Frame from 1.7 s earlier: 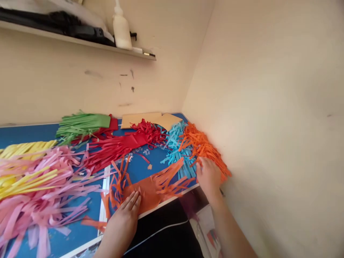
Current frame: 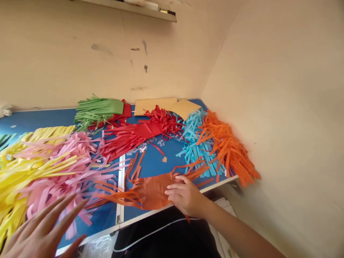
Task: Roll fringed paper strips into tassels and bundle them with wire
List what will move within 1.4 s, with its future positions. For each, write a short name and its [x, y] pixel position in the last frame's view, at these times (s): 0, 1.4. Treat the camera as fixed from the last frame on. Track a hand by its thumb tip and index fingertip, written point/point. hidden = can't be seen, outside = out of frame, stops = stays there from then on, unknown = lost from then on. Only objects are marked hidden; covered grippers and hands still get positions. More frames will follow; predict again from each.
left hand: [95, 220]/[101, 195] [145, 195]/[144, 195]
right hand: [171, 198]/[169, 201] [168, 183]/[171, 188]

